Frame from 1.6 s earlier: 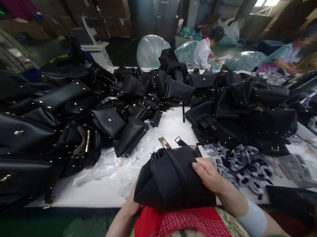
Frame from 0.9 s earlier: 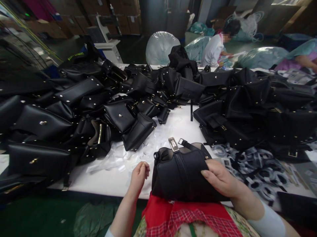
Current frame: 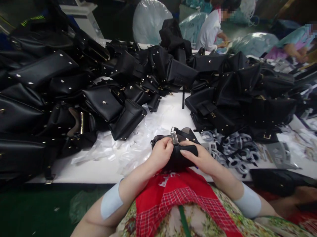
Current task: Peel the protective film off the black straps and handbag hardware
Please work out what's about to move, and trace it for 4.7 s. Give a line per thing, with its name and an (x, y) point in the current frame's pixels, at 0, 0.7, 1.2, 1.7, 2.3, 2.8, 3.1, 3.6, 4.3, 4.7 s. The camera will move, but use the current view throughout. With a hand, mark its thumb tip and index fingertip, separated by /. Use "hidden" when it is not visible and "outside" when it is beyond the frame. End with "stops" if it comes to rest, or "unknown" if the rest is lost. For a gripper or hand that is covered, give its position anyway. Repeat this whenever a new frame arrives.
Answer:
black leather handbag with gold clasp: (176, 150) (182, 153) (180, 152) (180, 152) (178, 151) (178, 151) (178, 151) (177, 151) (177, 150) (175, 150)
left hand: (174, 144)/(177, 149) (167, 144)/(170, 142) (168, 144)/(166, 147) (170, 148)/(167, 151) (164, 152)/(163, 156) (170, 150)/(167, 151) (169, 152)/(167, 155) (163, 147)/(161, 151) (169, 153)/(166, 159) (166, 151)/(165, 156)
right hand: (182, 153)/(178, 151) (182, 157)/(179, 161) (178, 159)/(175, 163) (178, 161)/(175, 165) (179, 157)/(177, 163) (177, 161)/(175, 166) (175, 162)/(173, 166) (174, 161)/(173, 166) (170, 162)/(169, 166) (168, 163)/(170, 167)

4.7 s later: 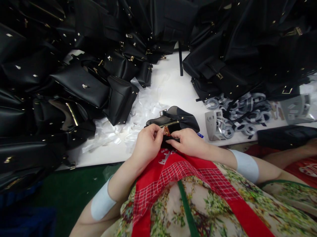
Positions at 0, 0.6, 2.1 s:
left hand: (163, 130)/(163, 135) (168, 131)/(168, 136) (166, 126)/(170, 123)

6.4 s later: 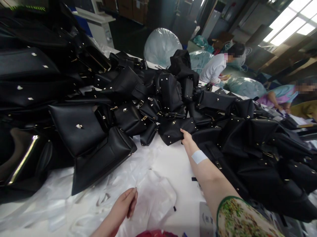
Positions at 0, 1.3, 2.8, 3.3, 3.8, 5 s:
black leather handbag with gold clasp: hidden (215, 218) (170, 218) (211, 175) (294, 156) (294, 156)
black leather handbag with gold clasp: (104, 160) (104, 160) (104, 160) (104, 160) (104, 160) (95, 162)
left hand: (138, 187)/(136, 200) outside outside unknown

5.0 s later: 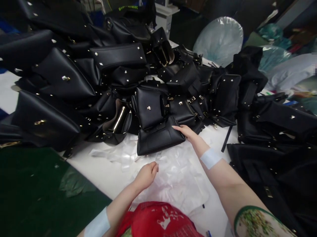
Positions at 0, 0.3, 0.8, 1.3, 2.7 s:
black leather handbag with gold clasp: (159, 138) (155, 156) (205, 203) outside outside
left hand: (158, 165)/(158, 173) (152, 174)/(151, 183) (193, 219)/(198, 215) outside outside
right hand: (173, 128)/(174, 129) (173, 148)/(172, 147) (222, 199)/(215, 194) outside/(253, 231) (217, 236)/(212, 229)

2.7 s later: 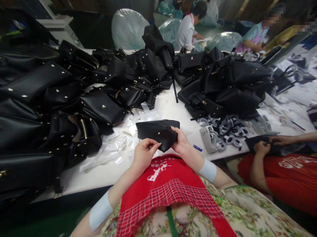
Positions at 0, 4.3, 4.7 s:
black leather handbag with gold clasp: (158, 134) (169, 151) (170, 150)
left hand: (160, 144)/(158, 147) (143, 150)/(141, 152) (139, 158)/(138, 158)

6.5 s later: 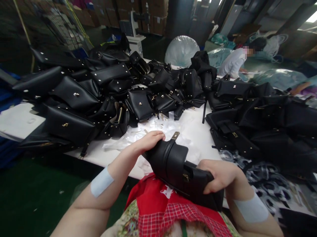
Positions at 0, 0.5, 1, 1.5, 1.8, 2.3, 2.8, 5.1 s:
black leather handbag with gold clasp: (181, 171) (185, 174) (176, 164) (180, 163) (181, 164) (182, 167) (181, 164) (281, 87)
left hand: (165, 136)/(164, 143) (178, 155)/(170, 164) (183, 167)/(176, 179) (181, 158)/(179, 159) (181, 160)/(177, 161) (178, 161)/(175, 163) (176, 168)/(171, 173) unknown
right hand: (208, 198)/(202, 192) (211, 188)/(199, 184) (179, 178)/(189, 185) (177, 179)/(190, 187) (177, 181)/(188, 189) (177, 187)/(183, 194) (181, 175)/(189, 183) outside

